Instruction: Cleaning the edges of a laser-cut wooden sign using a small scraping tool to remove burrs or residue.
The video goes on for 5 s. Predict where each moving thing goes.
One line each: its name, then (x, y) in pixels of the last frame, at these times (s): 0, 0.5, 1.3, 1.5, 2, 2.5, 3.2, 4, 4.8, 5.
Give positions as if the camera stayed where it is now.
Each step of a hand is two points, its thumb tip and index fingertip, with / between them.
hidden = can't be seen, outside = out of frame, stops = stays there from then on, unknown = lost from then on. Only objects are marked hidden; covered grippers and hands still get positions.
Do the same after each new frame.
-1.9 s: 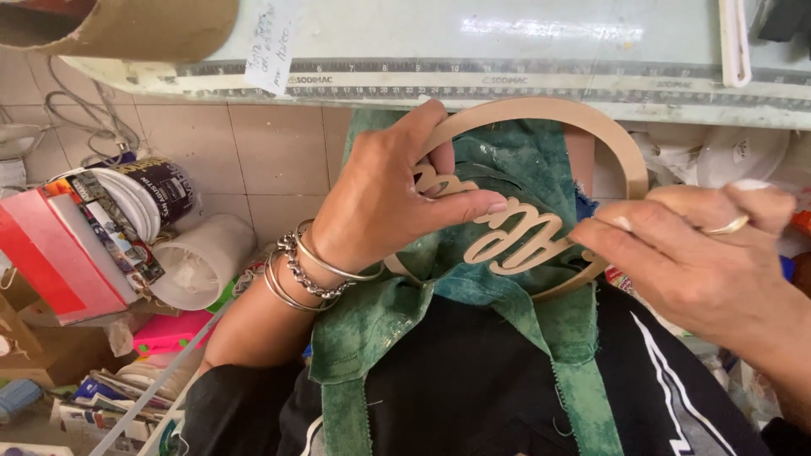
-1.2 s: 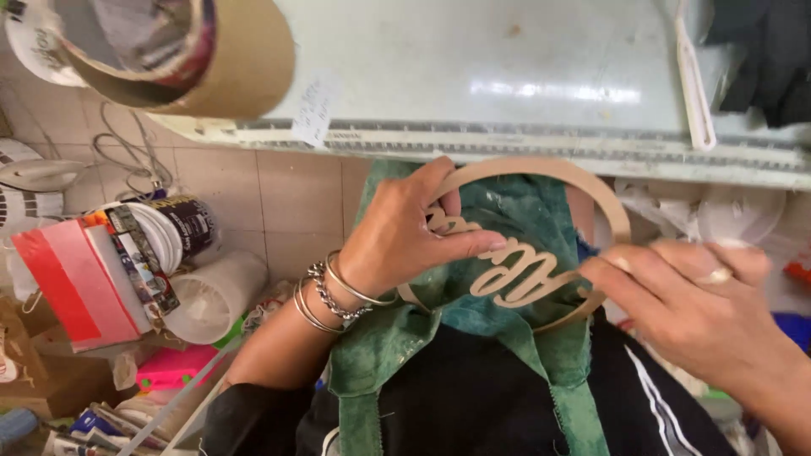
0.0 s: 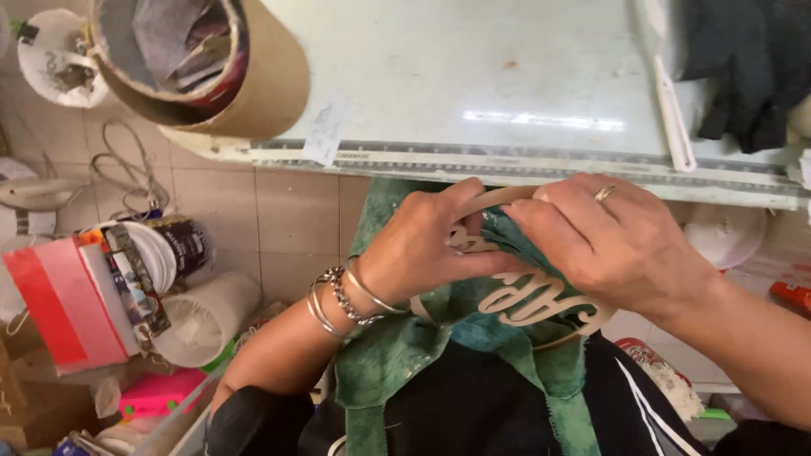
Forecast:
round wooden 'Alma' sign: (513, 269) (517, 261) (546, 282) (534, 276) (511, 257) (574, 246) (533, 265) (533, 262) (521, 262) (522, 261)
small folded sandpaper scraper: hidden (617, 211) (533, 200) (601, 219) (610, 272) (643, 179) (576, 204) (600, 235) (562, 220) (584, 227)
left hand: (516, 271)/(525, 185) (502, 256)/(455, 227) (536, 281)/(502, 238) (515, 274)/(464, 240) (480, 251)/(446, 223) (480, 296)/(482, 291) (521, 204)/(497, 214) (527, 211)/(507, 224) stops
right hand: (511, 212)/(541, 214) (621, 231)/(621, 204) (545, 202)/(539, 201) (606, 246)/(606, 220) (610, 288)/(607, 282) (649, 189)/(646, 181) (576, 213)/(580, 206) (601, 236)/(627, 244) (564, 218)/(581, 237) (584, 227)/(603, 248)

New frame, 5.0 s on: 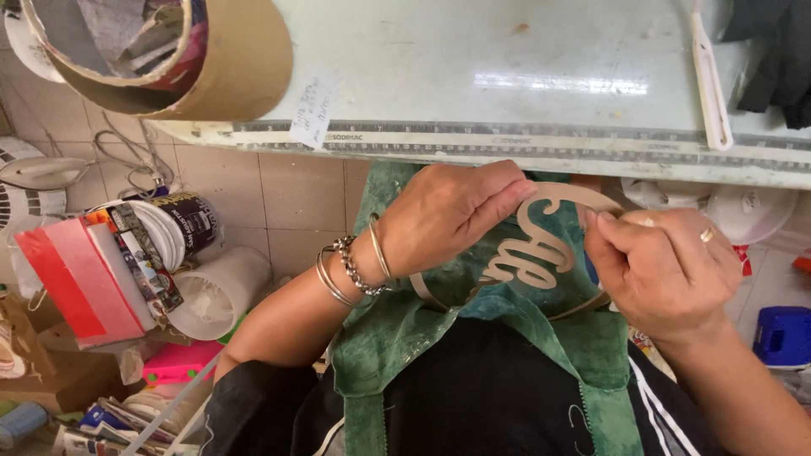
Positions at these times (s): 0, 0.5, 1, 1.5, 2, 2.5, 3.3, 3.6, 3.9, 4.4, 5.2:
round wooden 'Alma' sign: (520, 253) (517, 248) (514, 252) (512, 257) (514, 256) (515, 258) (665, 298) (652, 308) (662, 312) (650, 306) (611, 305)
small folded sandpaper scraper: (592, 212) (590, 230) (562, 224) (556, 213) (622, 189) hidden hidden hidden hidden hidden (800, 220)
left hand: (522, 196)/(503, 208) (513, 188)/(491, 206) (517, 196)/(494, 211) (514, 203)/(489, 216) (501, 200)/(491, 213) (503, 177)/(496, 202) (499, 150)/(522, 200) (499, 159)/(514, 210) (506, 177)/(513, 223) (502, 178)/(506, 221) (468, 200)/(502, 181)
right hand: (591, 212)/(612, 235) (590, 229)/(608, 241) (564, 220)/(579, 230) (563, 220)/(573, 226) (631, 194)/(643, 194) (513, 193)/(514, 197) (522, 169)/(539, 165) (532, 182)/(525, 184) (522, 188)/(512, 184) (522, 190)/(515, 196) (805, 218)/(770, 237)

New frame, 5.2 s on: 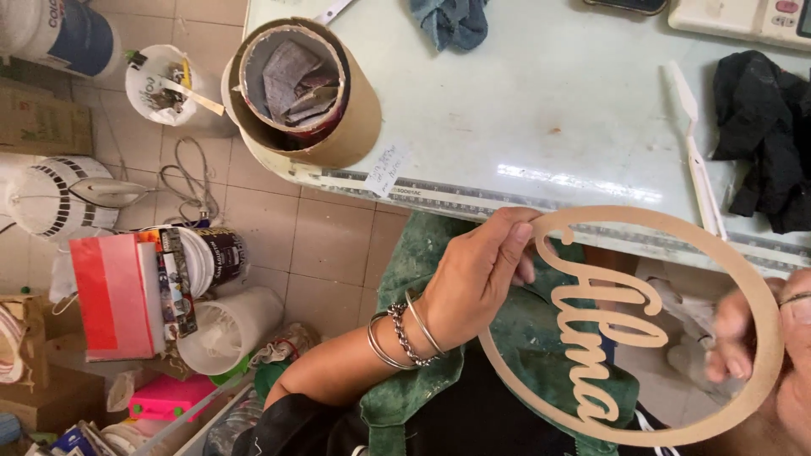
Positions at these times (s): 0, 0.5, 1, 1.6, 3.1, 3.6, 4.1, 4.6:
round wooden 'Alma' sign: (630, 326) (649, 331) (704, 309) (695, 303) (697, 295) (666, 257) (663, 224) (641, 218)
small folded sandpaper scraper: (788, 301) (782, 249) (569, 314) (564, 315) (566, 306) (579, 328) outside (795, 269)
left hand: (523, 234)/(546, 227) (563, 248)/(568, 257) (549, 222)/(562, 234) (551, 228)/(556, 246) (548, 226)/(556, 250) (525, 222)/(535, 234) (495, 216)/(508, 217) (513, 222)/(511, 223)
right hand: (792, 299)/(765, 314) (783, 269)/(759, 293) (557, 278)/(560, 300) (547, 279)/(549, 273) (550, 272)/(551, 264) (558, 288)/(571, 315) outside/(804, 294) (805, 276)/(786, 278)

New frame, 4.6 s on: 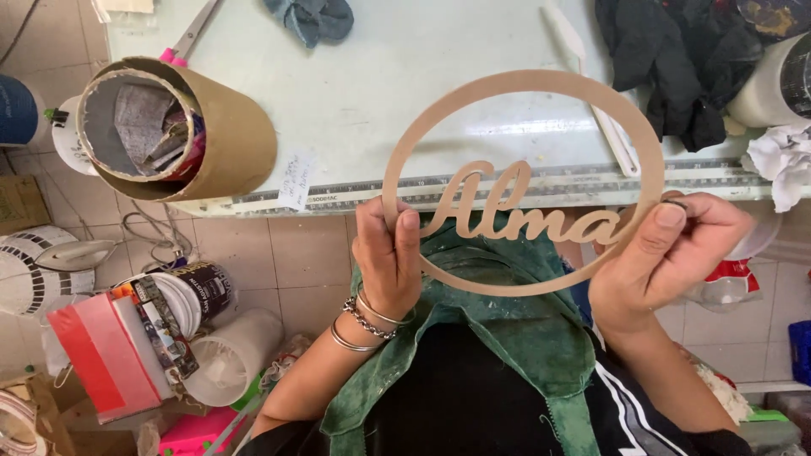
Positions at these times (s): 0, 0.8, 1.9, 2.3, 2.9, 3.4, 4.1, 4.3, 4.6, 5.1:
round wooden 'Alma' sign: (523, 185) (454, 254) (456, 254) (451, 250) (445, 248) (431, 236) (472, 238) (471, 238) stops
small folded sandpaper scraper: (674, 204) (529, 204) (498, 254) (512, 235) (500, 244) (494, 235) (518, 230) (514, 228) (505, 222) (507, 226)
left hand: (404, 218)/(408, 217) (495, 194)/(485, 171) (505, 214)/(490, 189) (503, 206)/(492, 188) (482, 187)/(466, 193) (471, 175)/(459, 199) (481, 187)/(501, 201) (482, 189)/(500, 203) (482, 190)/(499, 201) (483, 192)/(497, 214)
right hand: (678, 211)/(672, 213) (532, 205)/(540, 206) (499, 247)/(514, 251) (510, 241)/(526, 248) (505, 242)/(517, 234) (501, 235)/(511, 234) (527, 227)/(526, 234) (529, 223)/(526, 228) (512, 220)/(518, 222) (517, 224)/(520, 230)

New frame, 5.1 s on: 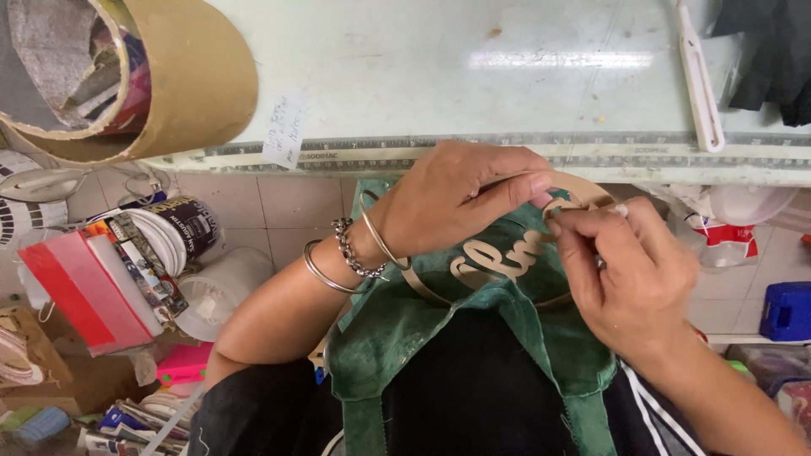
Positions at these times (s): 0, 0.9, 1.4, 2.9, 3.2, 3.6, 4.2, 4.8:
round wooden 'Alma' sign: (509, 243) (509, 246) (511, 248) (498, 249) (497, 245) (494, 244) stops
small folded sandpaper scraper: (551, 214) (547, 215) (554, 238) (561, 203) (559, 205) (562, 204) (559, 208) (559, 199)
left hand: (543, 183)/(547, 205) (539, 184)/(542, 201) (546, 184)/(526, 208) (527, 187)/(527, 197) (520, 181)/(523, 190) (520, 180)/(517, 191) stops
right hand: (565, 213)/(569, 222) (563, 216)/(564, 218) (552, 234)/(571, 250) (574, 205)/(578, 208) (590, 211)/(578, 205) (593, 201)/(586, 224) (595, 204)/(587, 222) (605, 209)/(606, 224)

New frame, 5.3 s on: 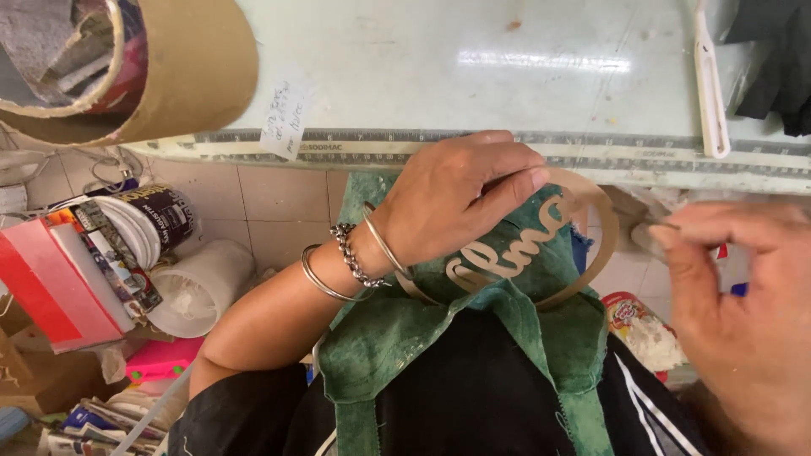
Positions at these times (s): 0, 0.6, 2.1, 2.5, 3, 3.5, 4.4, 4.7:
small folded sandpaper scraper: (651, 236) (577, 207) (575, 210) (557, 189) (565, 200) (571, 204) (583, 210) (572, 189)
left hand: (539, 176)/(528, 191) (542, 175)/(524, 192) (536, 177)/(517, 193) stops
right hand: (646, 226)/(655, 242) (578, 208)/(610, 232) (587, 212)/(607, 209) (574, 185)/(587, 200) (594, 191)/(593, 210) (577, 189)/(564, 201) (597, 208)/(608, 218) (588, 186)/(598, 200)

